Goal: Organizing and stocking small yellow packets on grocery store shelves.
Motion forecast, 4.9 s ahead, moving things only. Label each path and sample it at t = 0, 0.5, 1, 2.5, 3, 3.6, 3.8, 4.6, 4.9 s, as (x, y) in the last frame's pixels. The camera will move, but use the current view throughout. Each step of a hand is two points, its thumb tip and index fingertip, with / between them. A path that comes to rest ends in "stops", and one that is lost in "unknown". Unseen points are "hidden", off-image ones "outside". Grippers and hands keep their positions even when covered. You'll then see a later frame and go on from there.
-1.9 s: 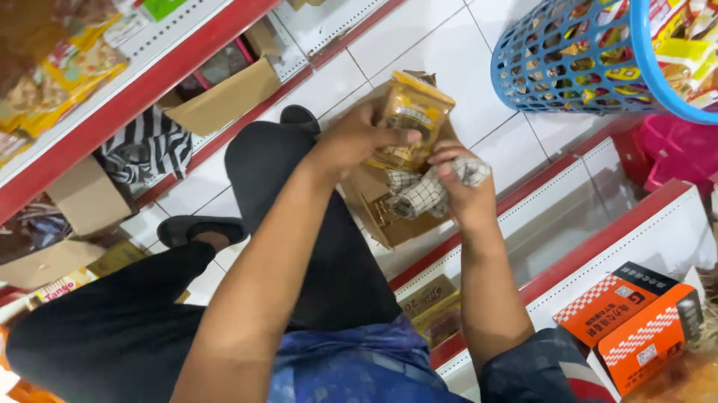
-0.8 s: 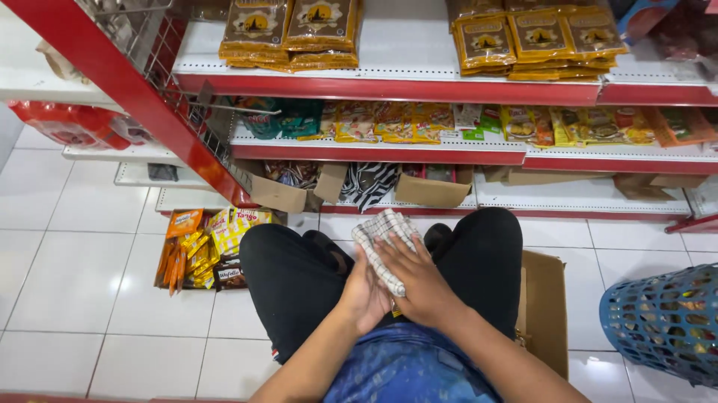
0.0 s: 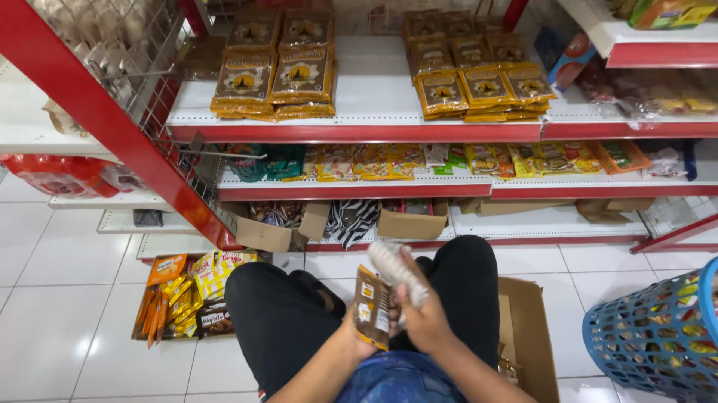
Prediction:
white checkered cloth: (397, 270) (369, 322) hidden hidden hidden hidden hidden (387, 202) (521, 291)
small yellow-brown coffee packet: (372, 307) (328, 290) (369, 246) (378, 63) (378, 55) (376, 54) (379, 49) (383, 54) (383, 54)
left hand: (367, 279)/(388, 283) (306, 274)/(326, 276) (359, 252)/(340, 233) (409, 95)/(382, 65) (402, 96)/(386, 64) (389, 91)/(380, 61) (391, 91)/(378, 59) (393, 160)/(383, 138) (423, 208)/(425, 192)
right hand: (400, 283)/(399, 261) (370, 314)/(363, 310) unknown

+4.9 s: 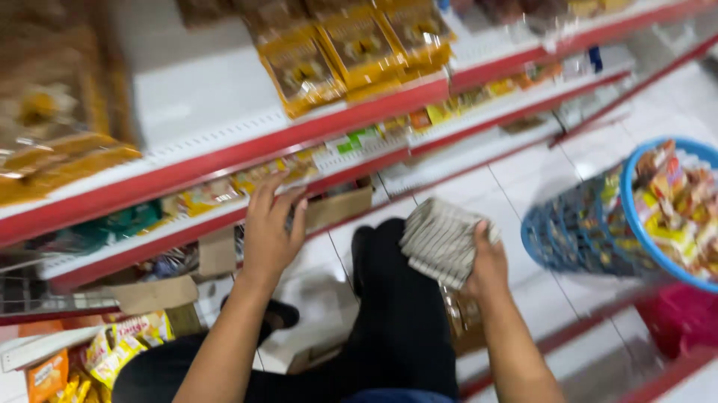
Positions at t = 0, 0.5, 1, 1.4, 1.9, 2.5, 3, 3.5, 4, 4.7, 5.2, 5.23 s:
white checkered cloth: (442, 241) (497, 304) hidden hidden hidden (478, 268) (456, 281) (389, 284) (331, 338) (325, 328) (355, 353) (357, 345)
small yellow-brown coffee packet: hidden hidden hidden hidden hidden (492, 226) (378, 256) (317, 345) (297, 334) (305, 323) (312, 314) (313, 312)
left hand: (308, 204)/(304, 186) (510, 253)/(532, 242) (502, 248)/(490, 237) (511, 237)/(497, 225) (510, 235)/(495, 228) (485, 249)/(475, 229) (386, 276)/(384, 250) (321, 326)/(327, 312) (279, 317)/(317, 296) (319, 299)/(335, 283) (294, 292)/(289, 270) (298, 292)/(294, 271)
right hand: (481, 223)/(468, 216) (496, 300)/(496, 293) (463, 290)/(469, 283) (472, 268)/(462, 264) (453, 268)/(450, 266) (488, 263)/(484, 255) (485, 271)/(473, 254) (401, 287)/(392, 269) (355, 373)/(333, 352) (326, 396)/(310, 348) (369, 333)/(346, 314) (368, 325)/(346, 315)

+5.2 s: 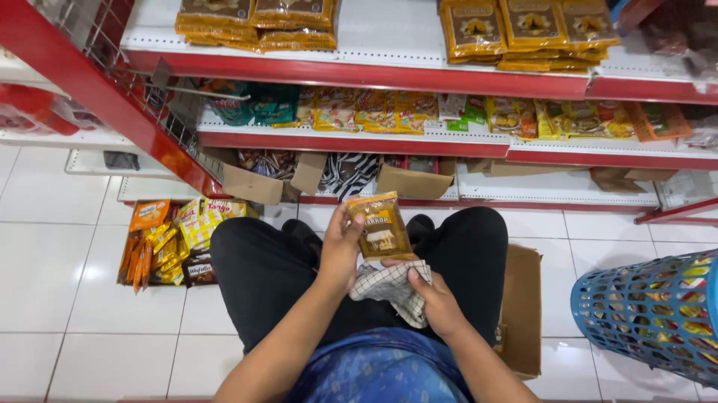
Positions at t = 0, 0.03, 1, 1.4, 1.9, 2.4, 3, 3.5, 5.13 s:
white checkered cloth: (390, 287) (393, 283) (400, 127) (379, 117) (378, 121) (381, 124) (386, 121) (395, 120) hidden
small yellow-brown coffee packet: (378, 226) (382, 225) outside outside outside outside outside outside outside
left hand: (358, 214)/(359, 198) (362, 215)/(363, 200) (384, 40)/(373, 16) outside outside outside (415, 3)/outside (409, 61)/(401, 35) (569, 294)/(554, 280)
right hand: (412, 272)/(393, 254) (413, 267)/(392, 255) (399, 125)/(396, 111) (388, 111)/(396, 111) (391, 119)/(396, 112) (391, 125)/(395, 113) (394, 129)/(399, 124) (406, 136)/(404, 121) (487, 315)/(490, 319)

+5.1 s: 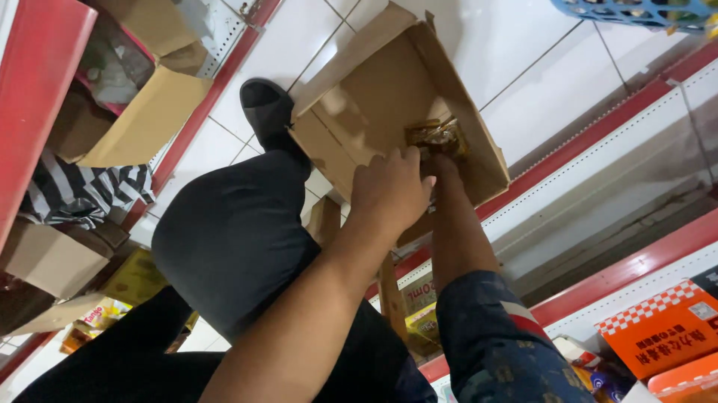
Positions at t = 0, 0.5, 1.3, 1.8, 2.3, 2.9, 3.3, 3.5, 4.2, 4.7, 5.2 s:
white checkered cloth: hidden hidden (268, 325) outside outside outside outside outside outside outside outside
small yellow-brown coffee packet: hidden (421, 161) outside outside outside outside outside outside hidden hidden hidden
left hand: (431, 179)/(408, 160) (421, 162)/(389, 151) outside/(41, 371) outside/(71, 358) (105, 367)/(115, 343) outside outside outside outside outside outside
right hand: (410, 161)/(419, 158) (405, 167)/(410, 156) (288, 338)/(279, 269) outside outside outside outside outside/(109, 391) outside outside outside

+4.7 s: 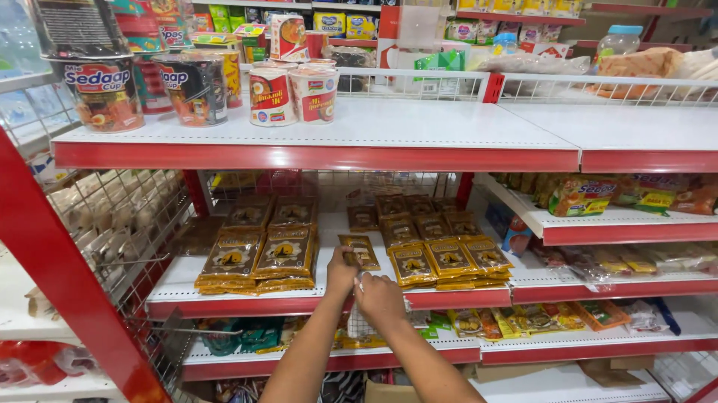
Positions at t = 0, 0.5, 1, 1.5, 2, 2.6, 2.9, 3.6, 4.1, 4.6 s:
white checkered cloth: (361, 322) (357, 321) (362, 316) (361, 324) (360, 325) (373, 324) (480, 381) outside hidden hidden
small yellow-brown coffee packet: (358, 252) (354, 222) (358, 204) (358, 209) (371, 201) (371, 201) hidden hidden hidden hidden
left hand: (359, 260)/(349, 248) (356, 237)/(341, 224) (357, 220)/(345, 216) (350, 229)/(345, 227) (353, 232)/(340, 224) (407, 355)/(406, 364) outside outside outside outside
right hand: (358, 283)/(367, 285) (351, 284)/(357, 284) (350, 286)/(355, 280) (347, 294)/(355, 289) (353, 292)/(358, 292) (393, 298)/(394, 303) (533, 385)/(507, 373) outside outside outside

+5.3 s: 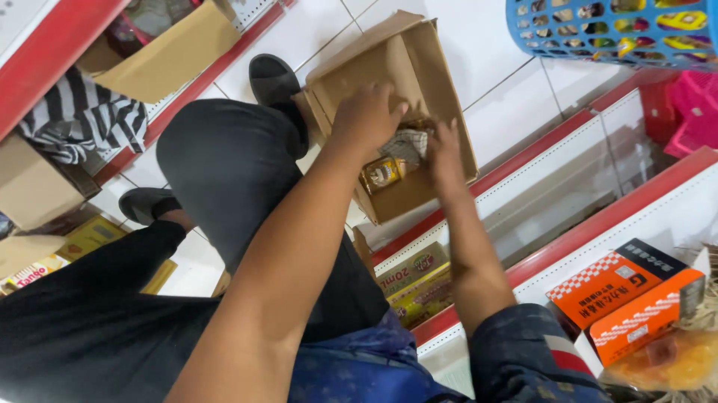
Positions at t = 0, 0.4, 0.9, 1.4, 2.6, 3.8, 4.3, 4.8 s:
white checkered cloth: (406, 147) (383, 230) (285, 295) (159, 393) outside (80, 243) (22, 245) outside
small yellow-brown coffee packet: (411, 121) (361, 152) (178, 338) hidden (146, 321) outside outside hidden
left hand: (404, 110)/(387, 97) (360, 175)/(379, 154) (145, 338)/(175, 305) (142, 347)/(185, 317) (101, 333)/(127, 288) outside outside outside
right hand: (428, 141)/(425, 125) (410, 223)/(388, 195) (313, 304)/(304, 257) outside (218, 394)/(220, 378) outside unknown

